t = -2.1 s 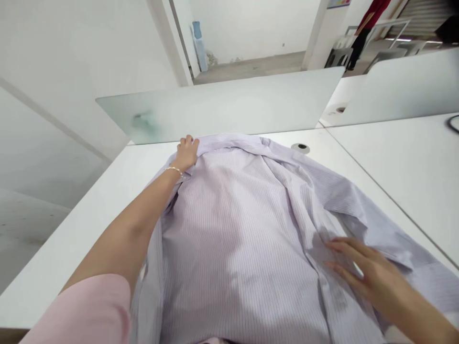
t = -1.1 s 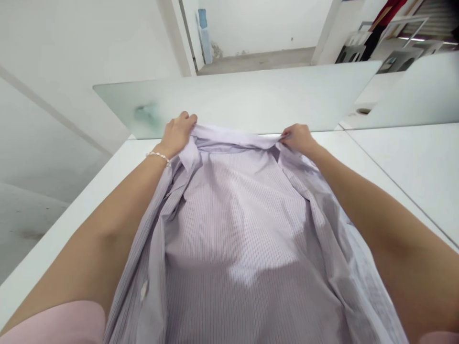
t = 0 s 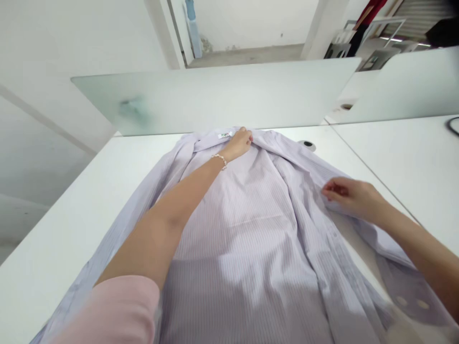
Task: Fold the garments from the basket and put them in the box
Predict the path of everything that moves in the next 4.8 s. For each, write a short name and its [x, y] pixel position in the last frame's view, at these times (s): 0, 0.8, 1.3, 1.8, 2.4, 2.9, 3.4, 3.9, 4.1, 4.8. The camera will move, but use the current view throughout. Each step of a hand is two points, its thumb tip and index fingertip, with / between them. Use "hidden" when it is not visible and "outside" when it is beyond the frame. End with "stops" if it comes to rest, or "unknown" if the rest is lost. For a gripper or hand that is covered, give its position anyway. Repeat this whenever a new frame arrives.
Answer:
lavender striped button-up shirt: [237, 225] [252, 229] [248, 226] [250, 230] [243, 223] [243, 223] [241, 221] stops
left hand: [247, 141]/[252, 143] [262, 128]/[267, 126] [258, 107]/[259, 109] [252, 129]/[246, 123] [243, 146]/[242, 135] [246, 142]/[241, 135] [243, 142]/[238, 132] [243, 147]/[241, 130] [243, 147]/[241, 130] [176, 156]/[181, 150]
right hand: [322, 190]/[324, 195] [348, 280]/[350, 263] unknown

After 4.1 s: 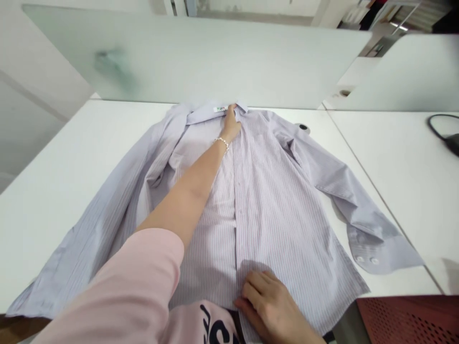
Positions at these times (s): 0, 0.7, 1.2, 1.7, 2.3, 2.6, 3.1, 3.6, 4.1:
lavender striped button-up shirt: [237, 193] [235, 196] [238, 198] [233, 203] [232, 199] [234, 202] [233, 194] stops
left hand: [240, 124]/[239, 105] [168, 127]/[173, 121] [170, 131]/[160, 122] [175, 132]/[173, 122] [182, 136]/[186, 129] [175, 141]/[183, 133] [179, 140]/[181, 129] [183, 152]/[186, 149] [165, 148]/[170, 145]
right hand: [239, 293]/[245, 302] [226, 273]/[228, 274] [150, 246]/[141, 236] [124, 265]/[114, 252] [143, 243]/[138, 248] [186, 250]/[174, 258] [188, 242]/[185, 229] [184, 244]/[182, 240] [188, 278]/[198, 259]

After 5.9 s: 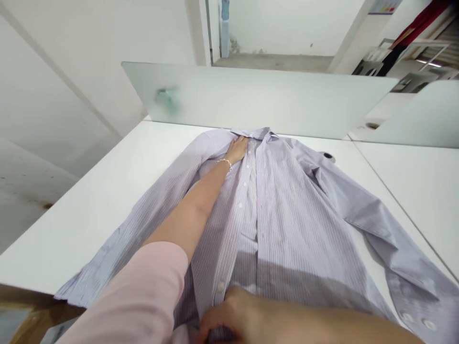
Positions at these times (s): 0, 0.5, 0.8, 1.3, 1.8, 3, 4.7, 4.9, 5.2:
lavender striped button-up shirt: [255, 216] [258, 217] [257, 221] [256, 221] [243, 242] hidden [254, 223] stops
left hand: [246, 145]/[251, 142] [247, 148]/[250, 141] [248, 165]/[252, 156] [246, 164]/[249, 154] [247, 161]/[247, 153] [249, 162]/[248, 154] [256, 127]/[259, 128] unknown

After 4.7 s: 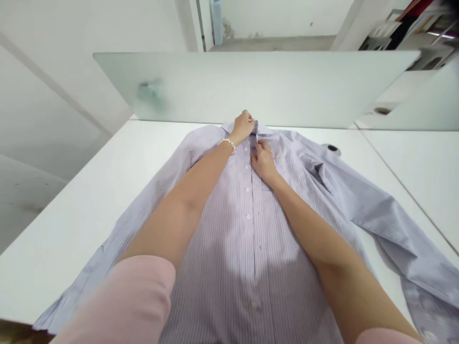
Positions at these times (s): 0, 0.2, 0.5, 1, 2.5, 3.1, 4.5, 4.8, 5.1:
lavender striped button-up shirt: [252, 225] [253, 225] [253, 224] [252, 226] [253, 220] [256, 221] [258, 237] [255, 229] [256, 227]
right hand: [253, 154]/[249, 147] [253, 155]/[247, 150] [251, 156]/[248, 145] [250, 156]/[245, 154] [256, 173]/[249, 169] [449, 248]/[430, 239] [341, 148]/[330, 165] [307, 158]/[309, 160] [324, 150]/[317, 139]

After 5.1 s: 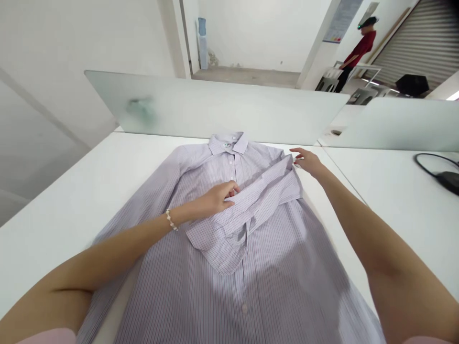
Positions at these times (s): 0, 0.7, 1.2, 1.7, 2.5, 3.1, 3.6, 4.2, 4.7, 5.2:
left hand: [234, 204]/[239, 195] [200, 155]/[199, 151] [202, 168]/[198, 160] [192, 144]/[184, 150] [199, 158]/[191, 158] [123, 207]/[113, 217] [83, 266]/[76, 260] [183, 235]/[187, 212] [213, 222]/[211, 191] [202, 215]/[201, 188]
right hand: [296, 162]/[289, 153] [275, 160]/[271, 153] [282, 140]/[277, 139] [292, 136]/[290, 135] [259, 160]/[261, 153] [254, 165]/[253, 156] [229, 177]/[226, 169] [221, 188]/[216, 183] [216, 224]/[212, 210] [241, 209]/[239, 214]

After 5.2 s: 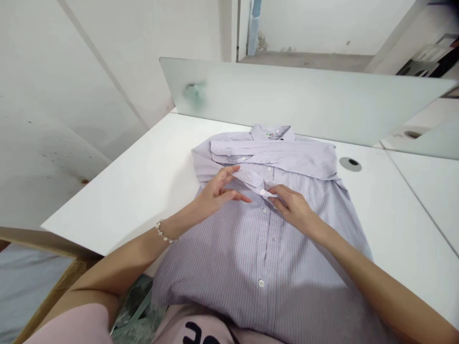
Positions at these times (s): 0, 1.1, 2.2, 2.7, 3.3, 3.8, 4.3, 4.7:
lavender striped button-up shirt: [267, 214] [267, 214] [265, 221] [266, 223] [266, 223] [268, 209] [266, 206] [261, 249]
left hand: [241, 191]/[242, 169] [197, 153]/[200, 154] [229, 143]/[226, 143] [238, 146]/[231, 131] [236, 143]/[233, 142] [238, 118]/[237, 113] [224, 124]/[229, 117] [192, 209]/[203, 215]
right hand: [274, 196]/[271, 200] [292, 228]/[289, 220] unknown

